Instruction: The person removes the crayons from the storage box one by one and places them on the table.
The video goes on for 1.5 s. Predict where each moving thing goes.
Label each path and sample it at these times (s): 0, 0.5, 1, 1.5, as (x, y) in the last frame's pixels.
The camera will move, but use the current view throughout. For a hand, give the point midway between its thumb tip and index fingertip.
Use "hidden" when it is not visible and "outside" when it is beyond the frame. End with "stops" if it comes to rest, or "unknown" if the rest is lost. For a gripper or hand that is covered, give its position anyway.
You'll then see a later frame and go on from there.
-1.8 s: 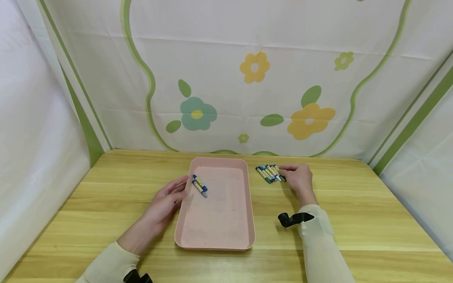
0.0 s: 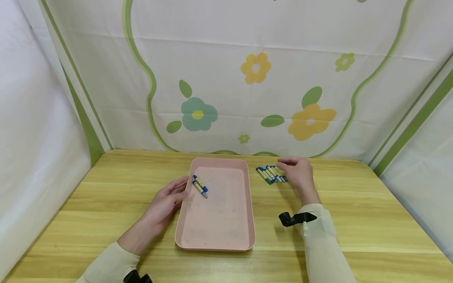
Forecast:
right hand: (279, 162) (277, 159) (270, 158) (256, 160)

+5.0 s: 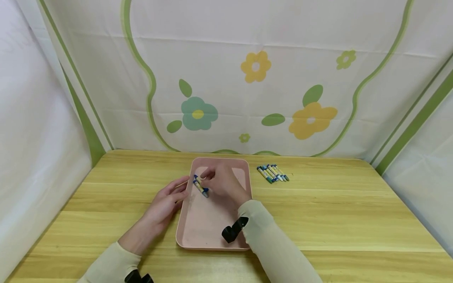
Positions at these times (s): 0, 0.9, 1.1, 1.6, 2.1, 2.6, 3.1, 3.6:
dark blue crayon with yellow wrapper: (201, 183) (203, 181) (204, 180) (204, 180) (203, 179) (203, 172) (204, 167) (206, 164)
right hand: (199, 182) (202, 182) (203, 181) (201, 183) (205, 180) (205, 176) (205, 171) (208, 166)

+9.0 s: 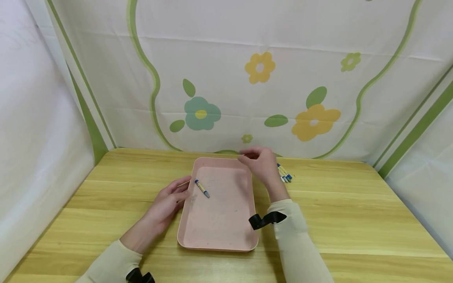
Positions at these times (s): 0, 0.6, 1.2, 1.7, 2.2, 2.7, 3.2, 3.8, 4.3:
gray-blue crayon with yellow wrapper: (202, 189) (202, 189) (202, 189) (202, 189) (202, 189) (202, 189) (202, 188) (207, 182) (223, 167)
right hand: (239, 156) (220, 163) (208, 168) (205, 171) (200, 180) (199, 188) (199, 191) (204, 182) (221, 169)

